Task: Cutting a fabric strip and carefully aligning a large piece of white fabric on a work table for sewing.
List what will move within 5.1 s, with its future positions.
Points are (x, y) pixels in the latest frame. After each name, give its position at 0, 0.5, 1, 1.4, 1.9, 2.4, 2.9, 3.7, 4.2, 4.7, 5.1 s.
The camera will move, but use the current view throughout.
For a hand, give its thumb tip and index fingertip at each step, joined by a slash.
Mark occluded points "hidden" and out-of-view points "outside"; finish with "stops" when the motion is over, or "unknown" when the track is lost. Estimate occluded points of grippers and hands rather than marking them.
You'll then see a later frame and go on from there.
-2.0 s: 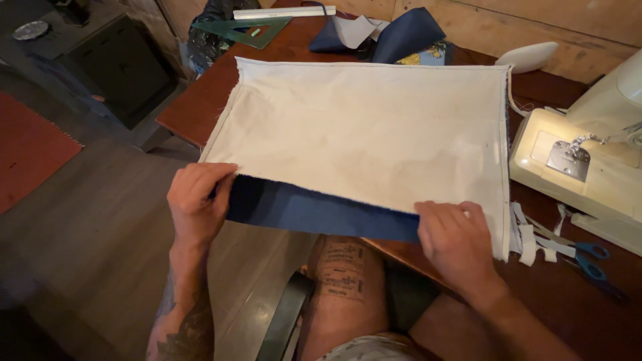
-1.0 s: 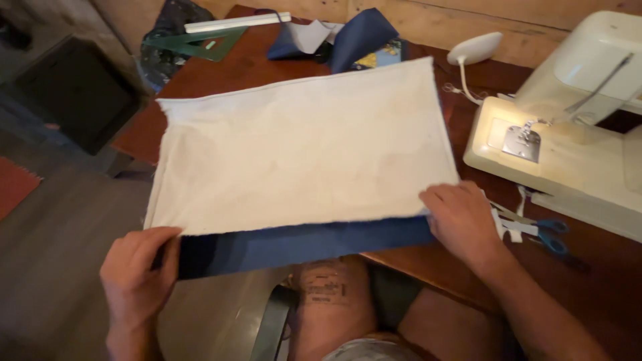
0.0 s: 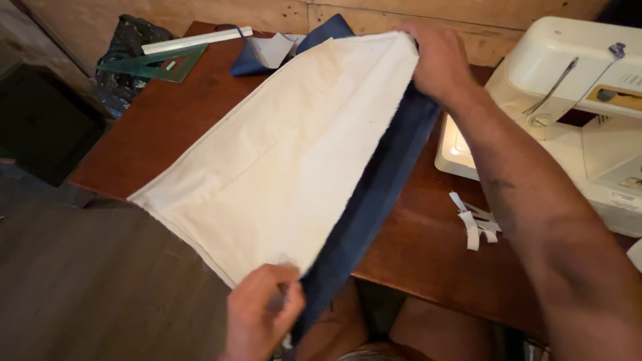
sewn white and navy fabric cover: (296, 170) (318, 167) (336, 161) (325, 163) (336, 176) (305, 176) (306, 178) (310, 169) (308, 165) (313, 175) (313, 175)
left hand: (295, 282)/(297, 279) (359, 282)/(362, 282) (384, 268)/(387, 266) (369, 294)/(368, 292) (217, 189)/(209, 180) (181, 102)/(183, 98) (233, 119)/(201, 97) (247, 120)/(219, 98) (223, 169)/(198, 146) stops
right hand: (405, 52)/(391, 33) (432, 93)/(426, 63) (435, 61)/(438, 61) (411, 101)/(426, 87) (427, 133)/(430, 132) (378, 260)/(385, 235) (376, 205)/(391, 165) (378, 221)/(399, 165) (393, 249)/(409, 188) (397, 238)/(410, 188) (395, 236)/(415, 188)

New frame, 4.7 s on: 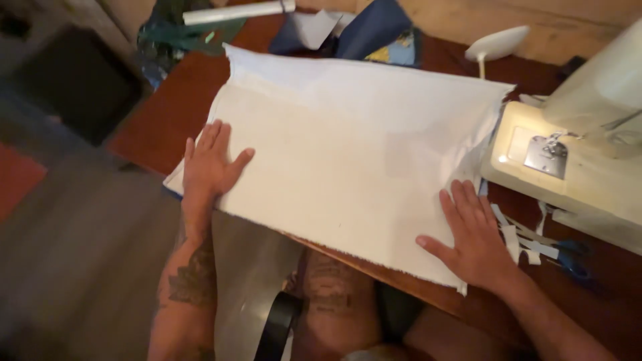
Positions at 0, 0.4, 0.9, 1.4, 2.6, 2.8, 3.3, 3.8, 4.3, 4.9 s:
bunch of small white fabric strips: (518, 244) (518, 244) (518, 244) (555, 276) hidden hidden hidden hidden hidden hidden
blue-handled scissors: (554, 251) (554, 251) (554, 251) (608, 281) (588, 286) stops
left hand: (251, 148)/(226, 127) (250, 151)/(225, 129) (255, 156)/(227, 133) (256, 157)/(232, 133) (249, 158)/(229, 157) (245, 160)/(222, 142) (248, 159)/(222, 133) stops
right hand: (423, 243)/(443, 192) (420, 240)/(449, 193) (463, 221)/(477, 193) (602, 305)/(573, 278) outside outside (437, 289)/(439, 276) (448, 283)/(444, 273) stops

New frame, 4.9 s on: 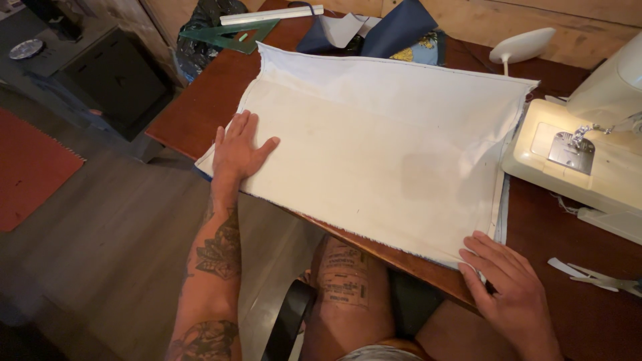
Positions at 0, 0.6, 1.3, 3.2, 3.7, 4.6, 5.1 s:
large loose white fabric: hidden hidden hidden outside outside (338, 222) (497, 200)
left hand: (275, 137)/(253, 113) (275, 137)/(254, 113) (275, 137)/(253, 113) outside outside (326, 160)/(325, 158) (316, 267)/(331, 243)

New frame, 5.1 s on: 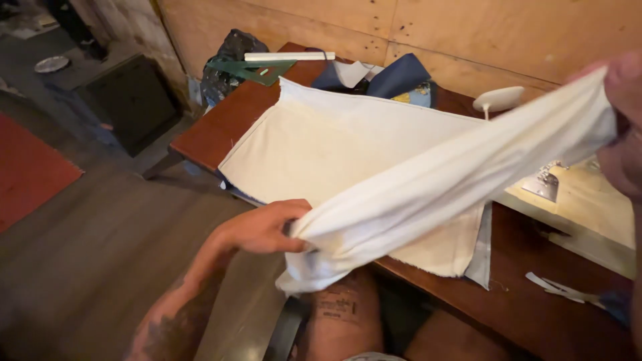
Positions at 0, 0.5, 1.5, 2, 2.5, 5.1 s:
large loose white fabric: (431, 186) (462, 350) (445, 256) (398, 178) (345, 91) (310, 181)
left hand: (303, 253)/(316, 236) outside (209, 279)/(207, 271) unknown

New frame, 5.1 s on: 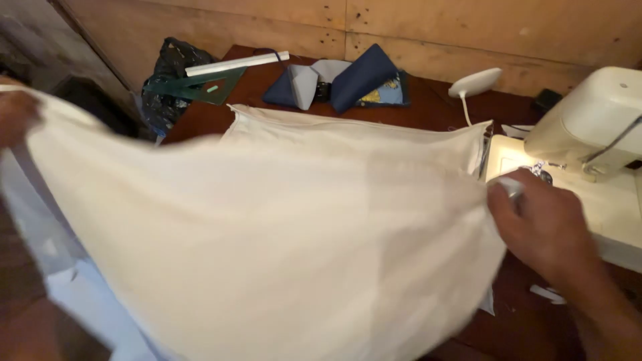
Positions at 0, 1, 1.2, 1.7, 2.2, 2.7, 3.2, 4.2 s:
large loose white fabric: (281, 246) (313, 210) (318, 216) (320, 217) (312, 218) (308, 208) (303, 232) (300, 235)
left hand: (56, 101)/(53, 106) (166, 120)/(166, 112) (249, 133)/(256, 127) (266, 129)/(266, 124) (263, 128)/(262, 125) (237, 129)/(238, 127) (250, 139)/(252, 137) (230, 279)/(222, 281)
right hand: (494, 193)/(494, 198) (460, 139)/(464, 135) (457, 137)/(461, 131) (465, 141)/(466, 135) (457, 151)/(467, 150) (444, 145)/(447, 145) (452, 178)/(453, 178) (400, 189)/(397, 169)

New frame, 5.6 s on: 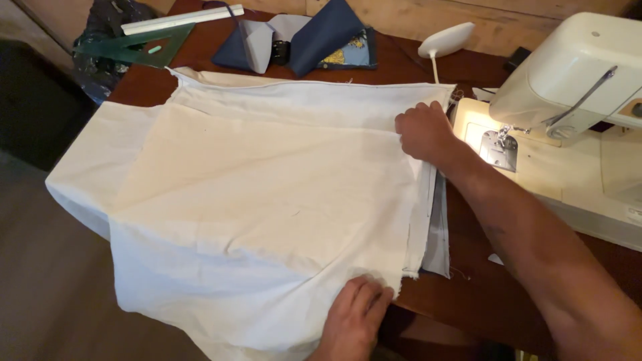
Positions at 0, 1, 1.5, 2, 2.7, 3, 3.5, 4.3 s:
large loose white fabric: (261, 221) (258, 218) (272, 222) (274, 218) (272, 214) stops
left hand: (385, 309)/(391, 288) (305, 213)/(303, 198) (202, 121)/(203, 101) (197, 93)/(202, 95) (208, 103)/(204, 101) stops
right hand: (411, 136)/(406, 137) (413, 157)/(417, 150) (420, 225)/(425, 208) (418, 228)/(417, 211) (390, 188)/(395, 167) (376, 167)/(401, 141) stops

